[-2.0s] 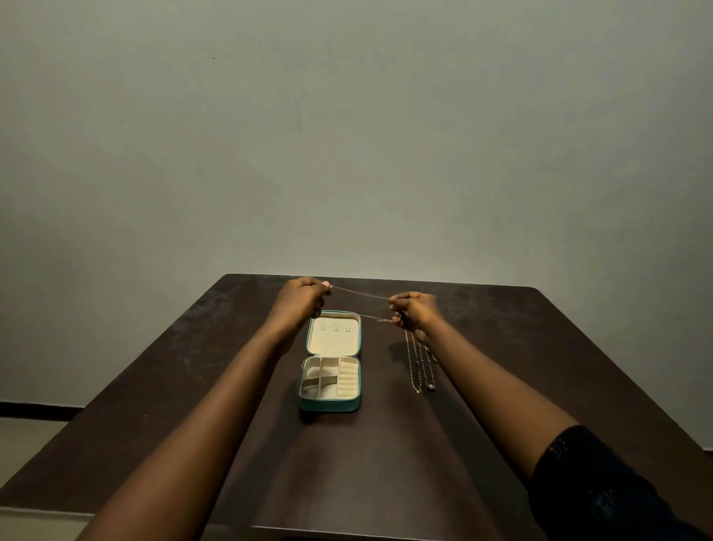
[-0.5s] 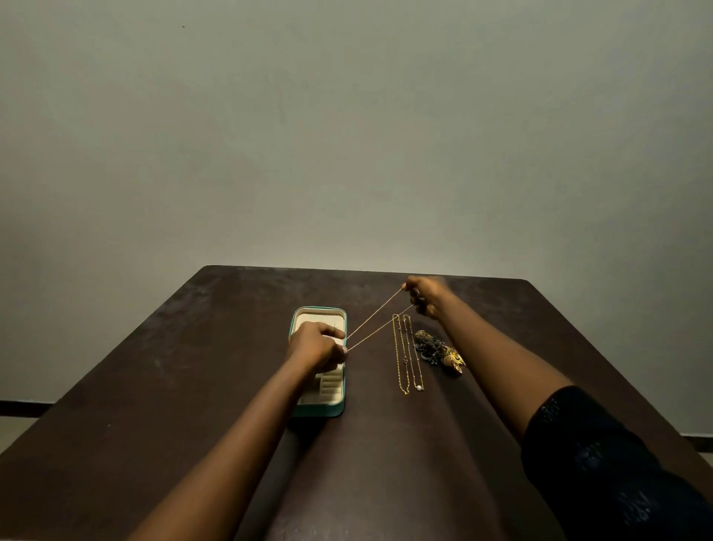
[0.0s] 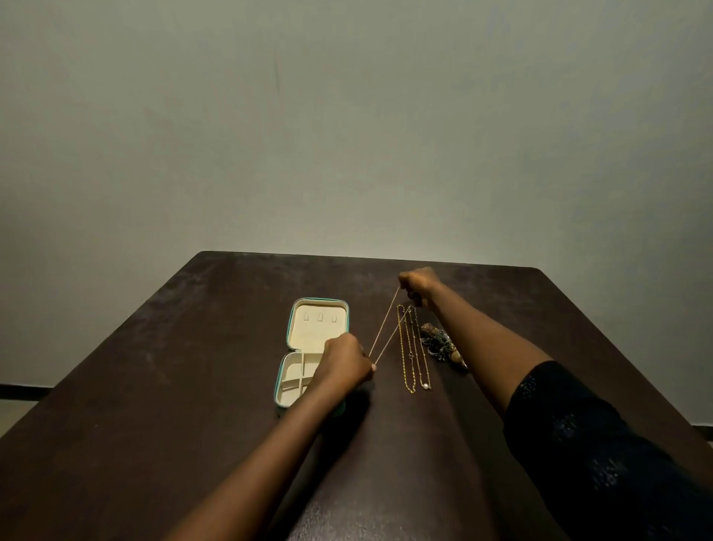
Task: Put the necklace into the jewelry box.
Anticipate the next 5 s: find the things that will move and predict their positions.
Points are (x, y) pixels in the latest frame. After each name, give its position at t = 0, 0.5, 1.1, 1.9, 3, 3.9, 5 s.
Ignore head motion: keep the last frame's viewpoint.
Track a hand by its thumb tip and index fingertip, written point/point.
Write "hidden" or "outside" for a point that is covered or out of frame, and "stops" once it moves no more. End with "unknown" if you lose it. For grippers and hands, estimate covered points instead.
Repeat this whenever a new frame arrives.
teal jewelry box: (313, 354) (313, 354) (313, 354) (313, 354) (327, 367) (334, 374) (334, 374)
thin gold necklace with ring pendant: (389, 328) (386, 323) (385, 331) (385, 331) (392, 344) stops
gold necklace with pearl pendant: (420, 348) (420, 348) (420, 348) (420, 348) (420, 348) (420, 348) (426, 333)
left hand: (372, 365)/(367, 364) (382, 371)/(381, 362) (388, 369)/(386, 367) (389, 366)/(388, 363) (294, 354)/(300, 356) (433, 384)/(425, 362) (433, 371)/(420, 362)
right hand: (403, 286)/(405, 285) (386, 292)/(387, 293) (388, 299)/(384, 295) (387, 298)/(384, 295) (352, 354)/(354, 351) (419, 306)/(418, 302) (427, 288)/(427, 299)

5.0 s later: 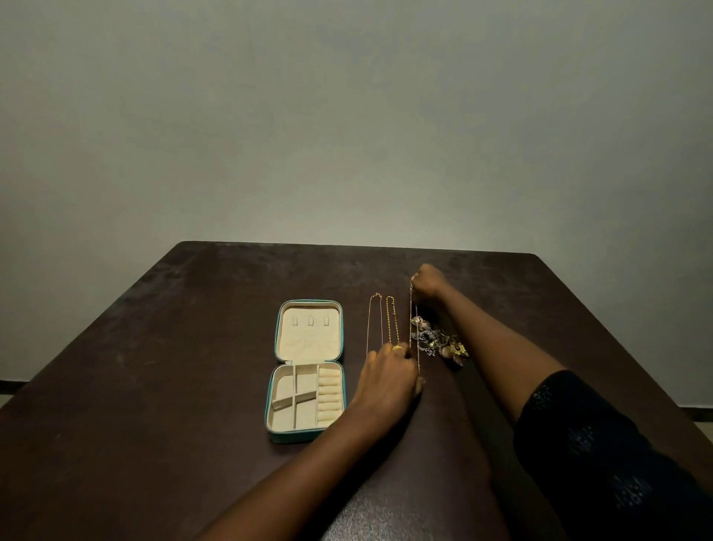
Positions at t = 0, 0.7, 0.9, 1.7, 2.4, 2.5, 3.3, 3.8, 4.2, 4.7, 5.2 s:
gold necklace with pearl pendant: (414, 329) (384, 282) (379, 278) (360, 322) (362, 353) (360, 350) (353, 355) (344, 329) (343, 330) (326, 349) (308, 339)
left hand: (422, 368)/(409, 358) (337, 303)/(332, 312) (322, 292)/(329, 294) (319, 277)/(332, 270) (360, 289)/(369, 288) (362, 289)/(370, 288) (350, 279)/(366, 295) (330, 274)/(336, 299) (329, 285)/(344, 296) (336, 290)/(351, 293) (333, 285)/(339, 294)
right hand: (418, 278)/(418, 290) (429, 246)/(426, 245) (429, 242)/(428, 236) (402, 268)/(394, 260) (378, 276)/(375, 280) (377, 281)/(375, 284) (373, 292)/(358, 288) (359, 292)/(352, 283) (368, 319)/(363, 309) (357, 333)/(354, 321) (336, 303)/(331, 283)

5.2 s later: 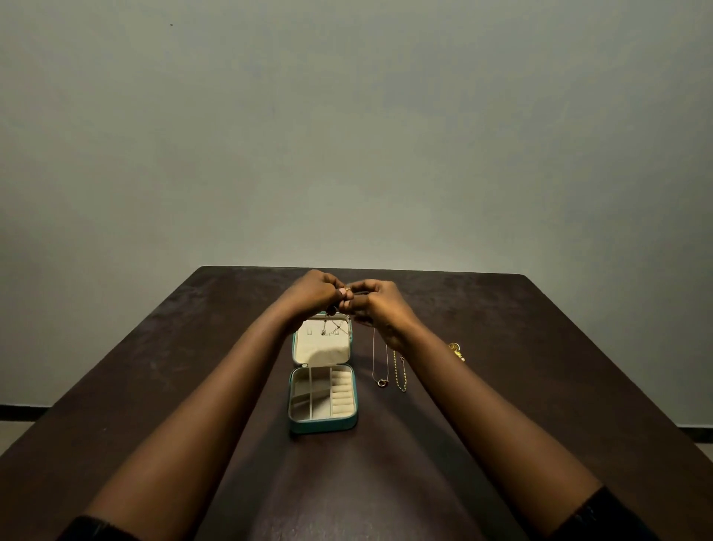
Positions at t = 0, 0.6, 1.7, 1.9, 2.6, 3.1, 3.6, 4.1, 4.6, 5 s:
teal jewelry box: (322, 371) (322, 371) (322, 371) (322, 371) (333, 371) (333, 370) (335, 378) (335, 386) (331, 388) (328, 367)
gold necklace with pearl pendant: (333, 323) (325, 328) (335, 343) (335, 340) (338, 345) (338, 345) (341, 355) (342, 363) (347, 363) (338, 342)
left hand: (345, 295)/(350, 301) (328, 305)/(335, 300) (334, 317)/(330, 318) (329, 314)/(329, 314) (325, 326)/(331, 323) (321, 338)/(332, 336) (325, 339)/(332, 344) (337, 338)/(325, 350) (323, 342)/(317, 359) (307, 321)/(298, 316)
right hand: (348, 309)/(342, 294) (346, 323)/(342, 317) (346, 322)/(342, 321) (348, 318)/(343, 319) (346, 324)/(346, 320) (348, 326)/(343, 326) (350, 328)/(346, 325) (355, 338)/(350, 336) (364, 339)/(357, 343) (360, 322)/(350, 319)

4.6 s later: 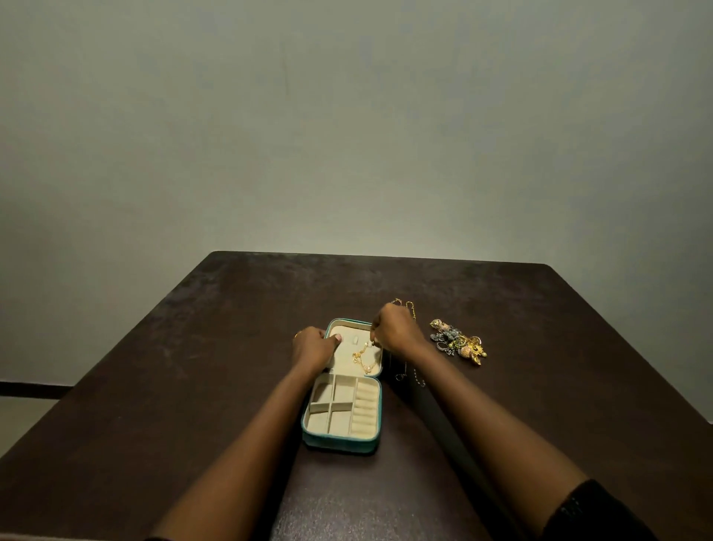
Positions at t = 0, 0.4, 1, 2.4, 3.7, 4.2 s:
teal jewelry box: (348, 380) (344, 360) (343, 357) (341, 359) (349, 365) (345, 363)
gold necklace with pearl pendant: (364, 356) (356, 334) stops
left hand: (339, 333)/(332, 350) (323, 311)/(313, 305) (317, 312)/(309, 300) (316, 312)/(310, 300) (352, 314)/(356, 299) (423, 377)/(417, 360)
right hand: (382, 330)/(374, 334) (379, 313)/(368, 309) (378, 322)/(368, 310) (370, 312)/(367, 307) (444, 312)/(433, 313) (421, 303)/(420, 303)

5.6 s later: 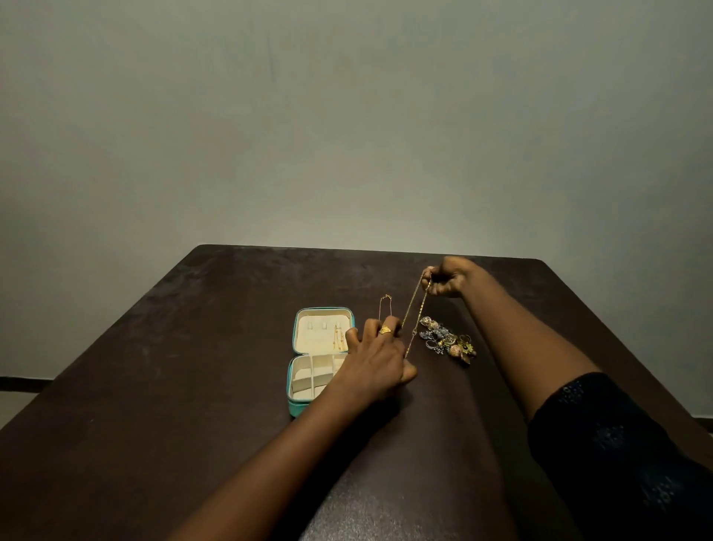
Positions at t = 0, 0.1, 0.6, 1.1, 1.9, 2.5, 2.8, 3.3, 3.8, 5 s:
gold beaded chain necklace: (416, 313) (417, 313) (408, 292) (378, 292) (361, 312) (369, 343) (369, 342) (359, 334) (349, 326) (324, 322)
left hand: (408, 355)/(395, 348) (407, 350)/(394, 345) (361, 303)/(345, 315) (326, 273)/(330, 269) (299, 299)/(312, 284) (357, 290)/(371, 291) (363, 277)/(378, 296) (360, 282)/(371, 301) (350, 293)/(352, 314) (311, 321)/(309, 323)
right hand: (440, 278)/(431, 273) (448, 277)/(439, 269) (466, 271)/(460, 259) (430, 280)/(431, 279) (405, 300)/(409, 300) (374, 293)/(377, 299) (374, 291)/(378, 300) (380, 303)/(360, 297) (370, 302)/(368, 307) (341, 307)/(344, 306)

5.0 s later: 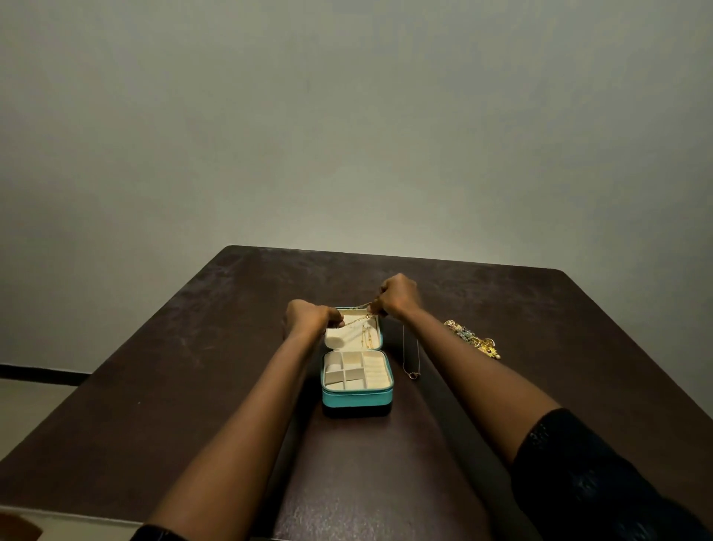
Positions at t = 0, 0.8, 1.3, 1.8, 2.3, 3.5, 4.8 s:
teal jewelry box: (356, 356) (360, 353) (359, 354) (359, 358) (356, 355) (363, 341) (354, 346)
gold beaded chain necklace: (356, 319) (348, 329) (347, 328) (341, 323) (341, 335) (354, 323) (354, 323)
left hand: (342, 319)/(340, 320) (328, 329)/(333, 327) (328, 338)/(336, 336) (342, 339)/(344, 344) (319, 324)/(310, 319) (333, 313)/(334, 306) (331, 314)/(329, 319)
right hand: (368, 307)/(372, 306) (355, 312)/(355, 308) (347, 311)/(344, 310) (342, 316)/(343, 318) (347, 314)/(346, 316) (387, 298)/(381, 285) (419, 311)/(411, 301)

